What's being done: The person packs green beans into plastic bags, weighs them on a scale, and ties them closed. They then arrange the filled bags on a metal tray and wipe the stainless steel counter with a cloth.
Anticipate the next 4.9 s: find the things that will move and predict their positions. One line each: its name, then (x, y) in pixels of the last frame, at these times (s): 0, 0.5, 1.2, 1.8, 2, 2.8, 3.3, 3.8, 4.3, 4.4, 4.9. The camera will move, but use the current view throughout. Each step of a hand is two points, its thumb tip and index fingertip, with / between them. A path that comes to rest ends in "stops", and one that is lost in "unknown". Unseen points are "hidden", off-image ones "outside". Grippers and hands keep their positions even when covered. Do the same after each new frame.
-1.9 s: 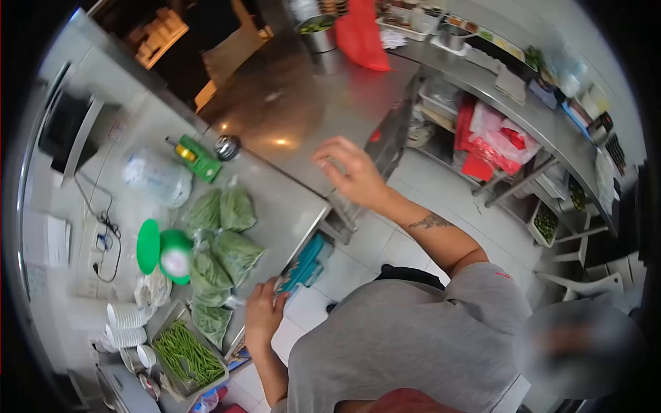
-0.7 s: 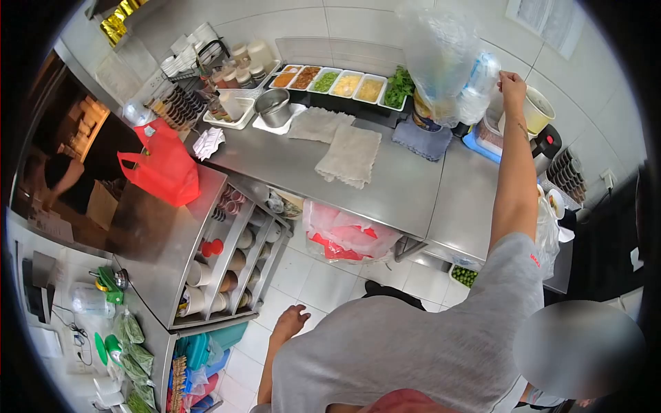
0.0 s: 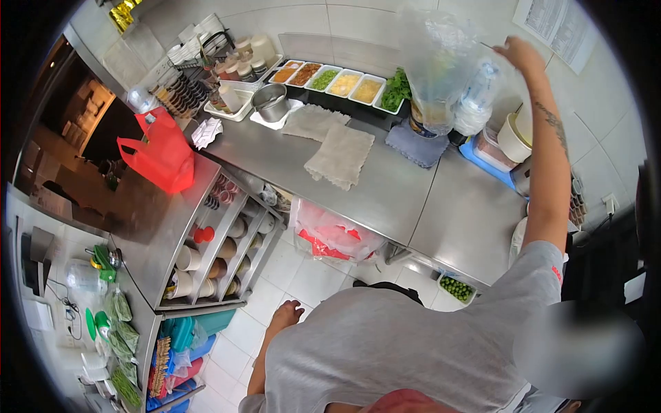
clear plastic bag: (494, 70) (503, 97) (143, 298) outside outside (111, 375) (103, 375) (109, 379) (116, 383) (116, 383) (122, 385)
clear plastic bag: hidden hidden hidden (201, 400) (199, 396) (117, 384) (100, 354) stops
left hand: (302, 311)/(299, 306) (296, 315)/(292, 312) (206, 333)/(227, 321) outside outside (109, 399)/(100, 398) (97, 374)/(90, 365) (112, 383)/(110, 382) (118, 385)/(120, 385) stops
right hand: (496, 48)/(509, 45) (505, 56)/(512, 55) (141, 289)/(147, 282) outside/(165, 410) (164, 411)/(167, 411) (109, 369)/(105, 365) (103, 370)/(100, 369) (108, 375)/(106, 373) (110, 377)/(108, 376) (113, 376)/(111, 376) (118, 378)/(116, 378)

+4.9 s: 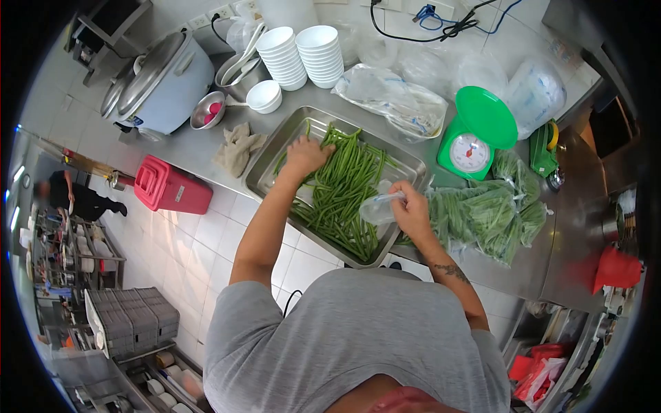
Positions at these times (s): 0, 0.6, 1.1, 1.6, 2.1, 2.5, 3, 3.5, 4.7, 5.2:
clear plastic bag: (379, 206) (400, 181) (398, 181) (371, 158) (345, 155) (325, 146) (323, 136) (328, 137) (327, 149) (311, 153)
bunch of green beans: (328, 157) (336, 156) (297, 152) (289, 143) (324, 157) (316, 168) (307, 163) (314, 159) (320, 165) (313, 173)
left hand: (334, 150)/(308, 136) (339, 169)/(329, 143) (303, 159)/(299, 136) (295, 156)/(300, 138) (323, 174)/(327, 148) (328, 172)/(326, 154) (311, 155)/(315, 152) (321, 170)/(313, 139) (326, 179)/(322, 148) (317, 166)/(321, 169)
right hand: (396, 198)/(394, 191) (420, 176)/(418, 169) (417, 178)/(415, 170) (384, 152)/(388, 145) (348, 139)/(345, 139) (324, 149)/(320, 134) (322, 157)/(322, 158) (327, 145)/(330, 146) (333, 141)/(338, 141) (317, 163)/(316, 158)

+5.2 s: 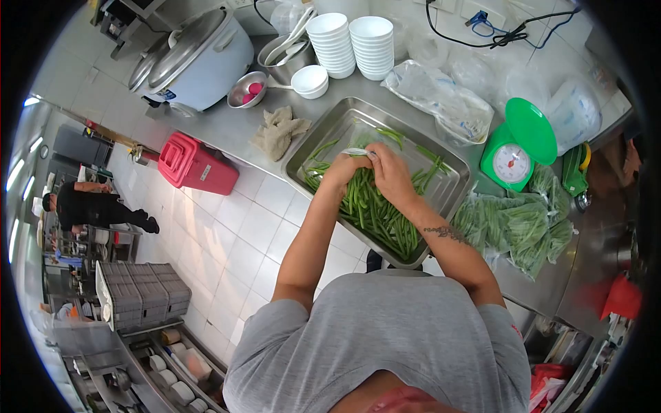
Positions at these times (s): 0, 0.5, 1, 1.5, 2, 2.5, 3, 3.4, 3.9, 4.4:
clear plastic bag: (362, 145) (356, 149) (385, 162) (386, 148) (368, 163) (417, 153) (528, 109) (529, 123) stops
bunch of green beans: (360, 165) (360, 159) (387, 170) (392, 158) (378, 168) (427, 158) (527, 113) (529, 126) stops
left hand: (369, 158)/(371, 161) (370, 159)/(360, 137) (399, 177)/(402, 157) (356, 117)/(368, 117) (337, 137)/(347, 139) (374, 185)/(385, 159) (394, 202)/(404, 176) (395, 227)/(412, 204) (365, 179)/(353, 164) (347, 154)/(346, 139)
right hand: (372, 155)/(371, 150) (362, 166)/(359, 161) (413, 146)/(385, 146) (422, 138)/(391, 142) (387, 175)/(378, 160) (445, 153)/(438, 142) (545, 107)/(533, 102) (549, 111)/(560, 107) (435, 180)/(426, 173) (429, 201)/(426, 195)

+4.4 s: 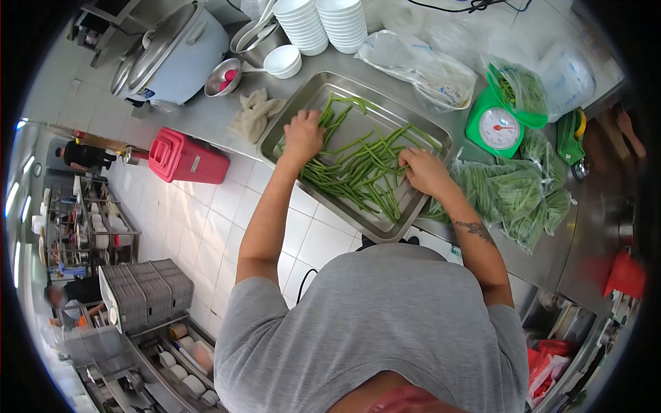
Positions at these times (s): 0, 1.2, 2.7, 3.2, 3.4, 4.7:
clear plastic bag: (409, 62) (409, 62) (383, 122) (392, 150) (390, 153) (412, 153)
bunch of green beans: hidden hidden hidden (338, 125) (338, 125) (357, 133)
left hand: (320, 129)/(318, 114) (376, 203)/(390, 192) (356, 134)/(355, 114) (366, 151)/(370, 141) (376, 154)/(382, 142) (353, 148)/(344, 125)
right hand: (410, 171)/(406, 165) (411, 163)/(409, 163) (398, 139)/(399, 136) (408, 162)/(402, 158) (412, 157)/(410, 148) (438, 146)/(433, 133)

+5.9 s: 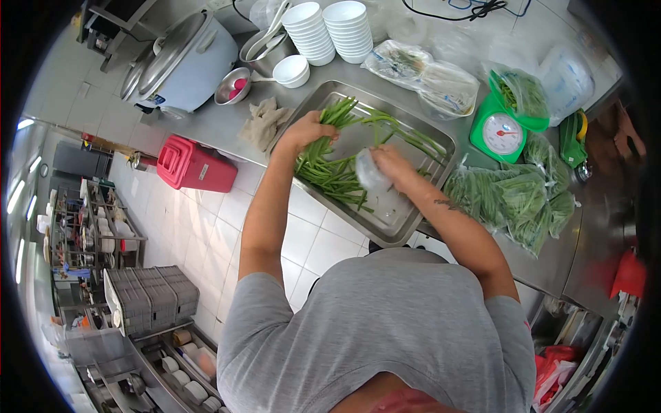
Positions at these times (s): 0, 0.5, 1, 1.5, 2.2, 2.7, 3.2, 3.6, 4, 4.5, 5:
clear plastic bag: (371, 170) (393, 152) (384, 137) (368, 115) (370, 125) (406, 131) (436, 132) (440, 136) (442, 136) (432, 139) (373, 158)
bunch of green beans: (328, 122) (347, 124) (371, 149) (356, 142) (380, 133) (409, 144) (431, 145) (434, 150) (437, 150) (428, 153) (378, 164)
bunch of green beans: hidden hidden (333, 176) (333, 176) (333, 176) (333, 176) (333, 176) (333, 176) (333, 176) (328, 148) (304, 138)
left hand: (335, 136)/(338, 130) (348, 144)/(353, 132) (362, 161)/(371, 137) (363, 132)/(365, 129) (376, 137)/(387, 98) (400, 132)/(416, 110) (341, 170)/(344, 152) (366, 134)/(367, 123) (381, 125)/(388, 116) (323, 158)/(321, 144) (308, 137)/(306, 132)
right hand: (369, 149)/(367, 163) (399, 126)/(403, 131) (388, 123)/(389, 122) (370, 136)/(375, 133) (394, 144)/(396, 131) (425, 123)/(403, 118) (457, 137)/(445, 128) (456, 135)/(442, 128) (456, 134)/(441, 128) (447, 132)/(431, 128) (387, 131)/(404, 118)

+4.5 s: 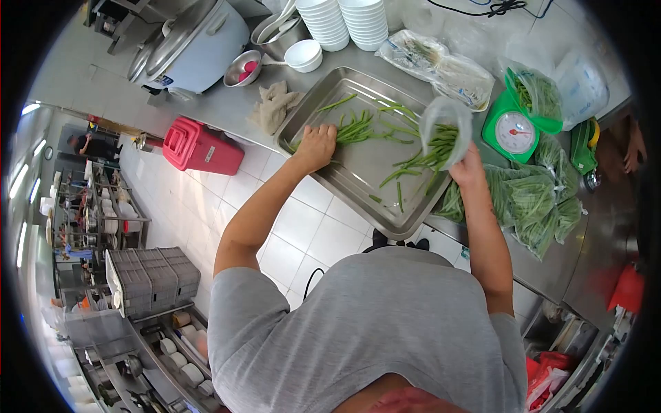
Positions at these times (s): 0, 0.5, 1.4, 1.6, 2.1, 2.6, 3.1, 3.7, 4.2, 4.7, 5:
clear plastic bag: (445, 132) (383, 147) (382, 133) (376, 131) (385, 115) (363, 130) (353, 92) (288, 83) (282, 95) stops
bunch of green beans: (440, 146) (388, 153) (379, 146) (370, 141) (384, 118) hidden hidden (288, 91) (282, 96) stops
bunch of green beans: (339, 134) (314, 122) (331, 121) (342, 143) (347, 155) (345, 131) (343, 99) (284, 91) (280, 98) stops
left hand: (332, 144)/(331, 130) (319, 122)/(316, 116) (332, 122)/(336, 115) (341, 149)/(349, 138) (358, 138)/(366, 133) (379, 147)/(382, 142) (365, 105)/(364, 94) (266, 75)/(269, 64) (296, 110)/(295, 95) (342, 110)/(336, 103) (349, 114)/(345, 108)
right hand: (461, 126)/(444, 120) (399, 120)/(417, 108) (380, 111)/(380, 112) (373, 105)/(371, 107) (351, 134)/(347, 126) (365, 129)/(366, 122) (360, 78)/(360, 81) (301, 73)/(295, 71) (410, 168)/(408, 161) (420, 138)/(424, 127) (411, 150)/(409, 140)

